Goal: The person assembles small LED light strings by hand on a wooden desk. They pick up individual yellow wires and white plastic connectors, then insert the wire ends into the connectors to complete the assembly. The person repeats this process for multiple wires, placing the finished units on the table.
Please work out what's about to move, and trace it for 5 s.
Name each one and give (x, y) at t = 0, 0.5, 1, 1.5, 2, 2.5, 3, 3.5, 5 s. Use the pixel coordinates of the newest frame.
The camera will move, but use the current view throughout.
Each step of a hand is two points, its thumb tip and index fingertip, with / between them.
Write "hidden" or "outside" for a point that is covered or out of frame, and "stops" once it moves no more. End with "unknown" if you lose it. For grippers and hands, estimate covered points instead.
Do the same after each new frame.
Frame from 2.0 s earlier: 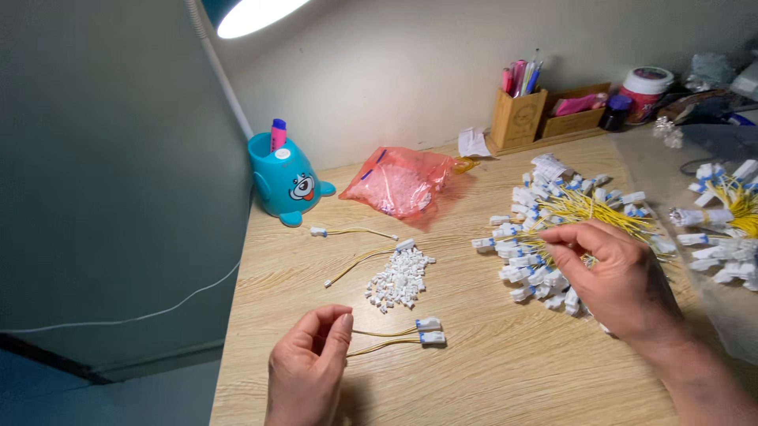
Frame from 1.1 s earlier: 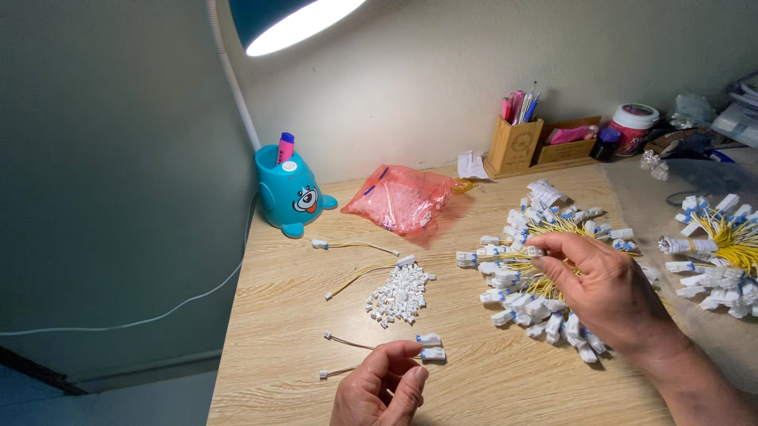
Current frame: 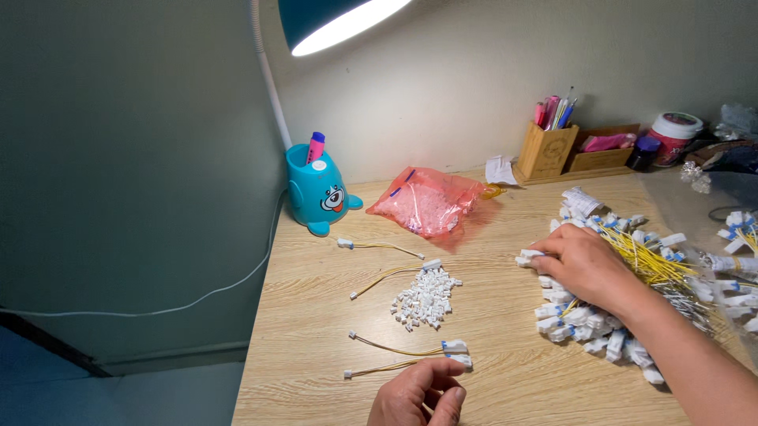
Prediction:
yellow and white wire with white-blue plug: (535, 254) (588, 245) (465, 355) (468, 359) (471, 366) (470, 401) (453, 398) (459, 419) (425, 393)
left hand: (458, 390)/(465, 371) (437, 357)/(428, 317) (437, 372)/(444, 374) (414, 377)/(417, 367) (414, 377)/(415, 367) (467, 406)/(468, 418) (440, 401)/(439, 413) outside (419, 391)/(418, 401)
right hand: (535, 261)/(530, 249) (615, 238)/(598, 208) (504, 332)/(493, 340) (508, 343)/(510, 360) (513, 351)/(505, 357) (479, 392)/(475, 409) (495, 381)/(478, 401) (497, 386)/(499, 408) (425, 396)/(436, 400)

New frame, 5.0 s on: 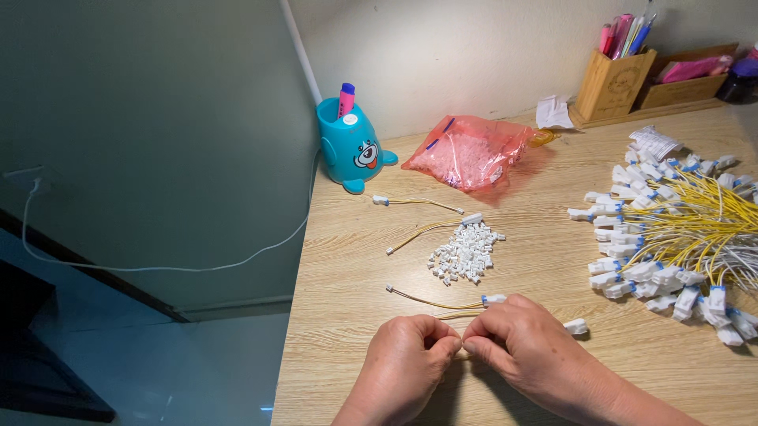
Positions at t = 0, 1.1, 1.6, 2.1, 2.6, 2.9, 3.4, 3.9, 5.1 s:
yellow and white wire with white-blue plug: (464, 343) (559, 333) (559, 333) (561, 333) (563, 332) (489, 355) (494, 355) (495, 353) (496, 364)
small white plastic connector: hidden hidden hidden hidden (449, 288) (436, 312) (453, 326) stops
left hand: (458, 340)/(457, 350) (481, 280)/(484, 268) (478, 280)/(481, 285) (483, 272)/(479, 276) (449, 290)/(459, 280) (438, 313)/(438, 305) (457, 329)/(452, 320) (457, 330)/(456, 324) (452, 329)/(452, 320)
right hand: (464, 345)/(476, 350) (465, 346)/(474, 346) (470, 347)/(471, 343) (467, 348)/(475, 346) (466, 342)/(478, 350) (472, 332)/(477, 345) (471, 326)/(471, 344) (474, 323)/(478, 345) (470, 328)/(474, 340)

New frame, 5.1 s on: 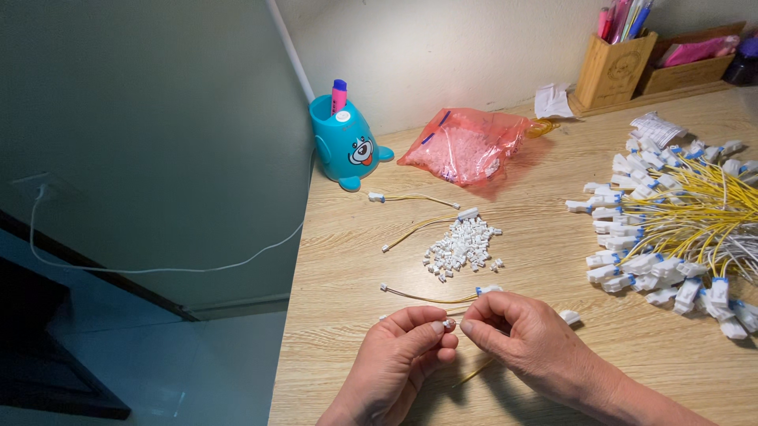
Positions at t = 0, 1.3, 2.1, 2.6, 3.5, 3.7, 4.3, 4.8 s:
small white plastic connector: (447, 324) (452, 332) (456, 336) (455, 338) hidden hidden (447, 325) (451, 327)
left hand: (445, 327)/(445, 317) (454, 333)/(445, 319) (455, 337)/(443, 320) (457, 339)/(442, 323) (417, 307)/(409, 295) (441, 321)/(437, 306) (445, 325)/(447, 316) (451, 326)/(452, 320)

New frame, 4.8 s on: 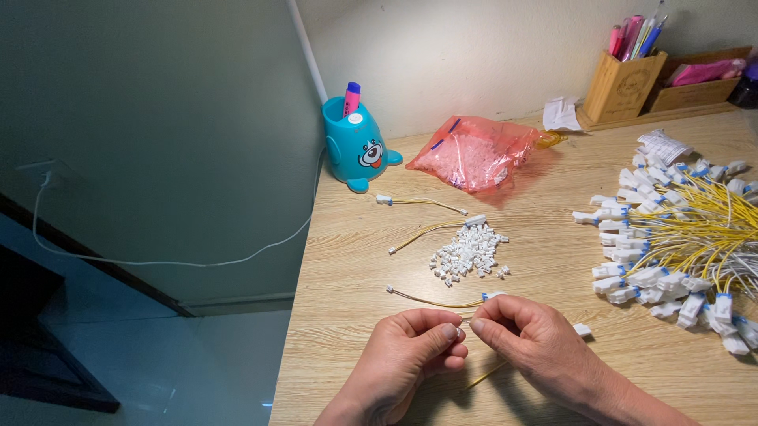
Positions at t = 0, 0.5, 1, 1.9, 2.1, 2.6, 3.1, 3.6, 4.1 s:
left hand: (458, 329)/(460, 323) (453, 324)/(457, 316) (456, 328)/(459, 320) (458, 332)/(454, 320) (457, 331)/(453, 314) (452, 329)/(448, 314) (456, 332)/(451, 314) (461, 331)/(449, 310) (466, 335)/(452, 318)
right hand: (475, 324)/(473, 335) (473, 329)/(479, 341) (472, 331)/(480, 342) (477, 337)/(484, 346) (479, 339)/(483, 347) (472, 329)/(481, 343) (475, 334)/(485, 346) (480, 339)/(486, 347) (474, 338)/(481, 352)

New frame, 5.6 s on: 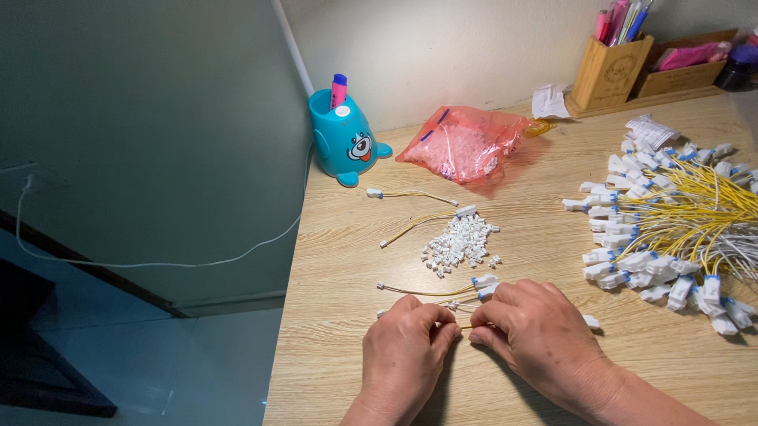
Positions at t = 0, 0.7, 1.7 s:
yellow and white wire with white-blue plug: (468, 328) (475, 324) (525, 329)
left hand: (456, 325)/(451, 325) (456, 322)/(452, 309) (463, 324)/(464, 319)
right hand: (469, 335)/(479, 329) (479, 327)/(486, 329) (567, 292)/(551, 286)

